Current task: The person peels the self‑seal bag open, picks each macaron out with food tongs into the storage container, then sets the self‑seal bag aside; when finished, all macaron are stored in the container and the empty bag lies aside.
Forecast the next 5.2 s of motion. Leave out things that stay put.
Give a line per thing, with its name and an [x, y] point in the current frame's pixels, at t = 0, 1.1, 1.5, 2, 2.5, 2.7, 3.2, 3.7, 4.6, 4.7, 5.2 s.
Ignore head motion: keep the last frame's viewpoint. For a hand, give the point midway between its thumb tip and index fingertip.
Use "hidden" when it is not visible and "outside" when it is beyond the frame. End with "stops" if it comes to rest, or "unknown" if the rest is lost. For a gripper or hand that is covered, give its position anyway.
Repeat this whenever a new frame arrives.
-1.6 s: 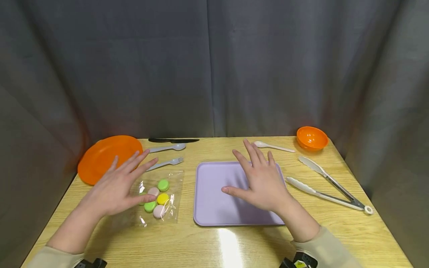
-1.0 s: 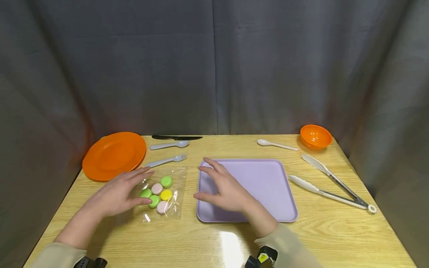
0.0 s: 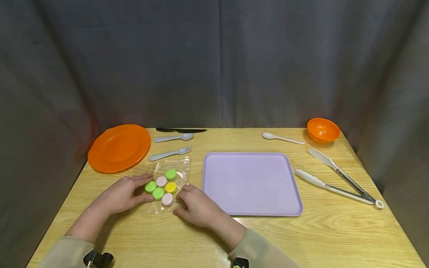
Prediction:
right hand: [179, 202] [181, 195] [178, 201] [182, 202] [182, 203] [181, 201] [180, 202] [186, 199] [183, 192] [183, 191] [193, 186]

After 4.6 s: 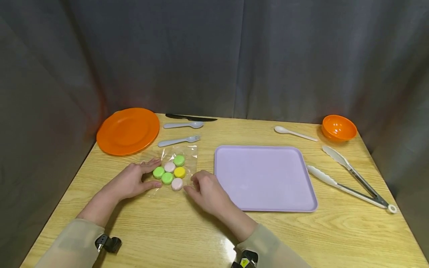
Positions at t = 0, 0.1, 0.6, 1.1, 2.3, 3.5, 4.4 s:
right hand: [192, 182] [192, 181] [202, 176] [195, 171] [195, 160] [198, 153] [205, 153]

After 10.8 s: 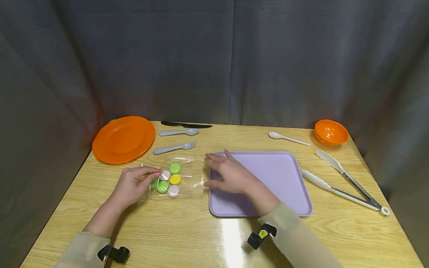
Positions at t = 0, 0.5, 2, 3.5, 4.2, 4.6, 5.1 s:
white-tipped metal food tongs: [346, 184] [346, 184] [346, 183] [293, 168] [262, 169] [237, 172] [216, 173]
right hand: [206, 169] [254, 162] [336, 182] [287, 170] [255, 171] [236, 172] [219, 172]

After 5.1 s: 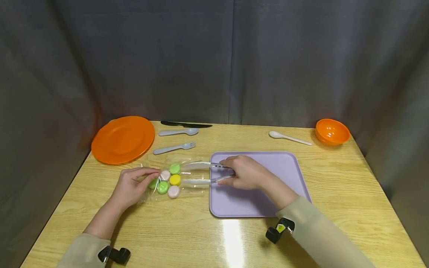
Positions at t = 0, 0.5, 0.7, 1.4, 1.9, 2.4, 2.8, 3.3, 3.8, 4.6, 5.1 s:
white-tipped metal food tongs: [217, 173] [210, 175] [208, 175] [205, 176] [206, 175] [205, 176] [205, 175] [211, 173] [225, 171] [260, 164] [267, 165]
yellow macaron: [175, 179] [175, 179] [175, 179] [175, 179] [175, 179] [175, 180] [175, 180] [181, 177] [192, 173] [227, 164] [236, 164]
right hand: [219, 172] [214, 174] [211, 174] [211, 178] [212, 176] [214, 179] [214, 179] [219, 177] [231, 175] [263, 170] [269, 170]

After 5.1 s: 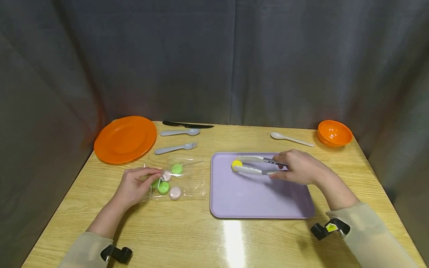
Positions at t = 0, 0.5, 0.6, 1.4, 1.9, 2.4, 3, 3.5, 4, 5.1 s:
white-tipped metal food tongs: [268, 166] [271, 164] [270, 165] [238, 167] [224, 168] [213, 168] [206, 168] [215, 167] [235, 165] [288, 166]
green macaron: [177, 169] [177, 169] [177, 169] [177, 169] [177, 169] [177, 169] [176, 168] [184, 169] [203, 165] [255, 163]
right hand: [270, 171] [272, 169] [271, 169] [241, 169] [229, 170] [218, 171] [212, 172] [220, 172] [238, 167] [288, 168]

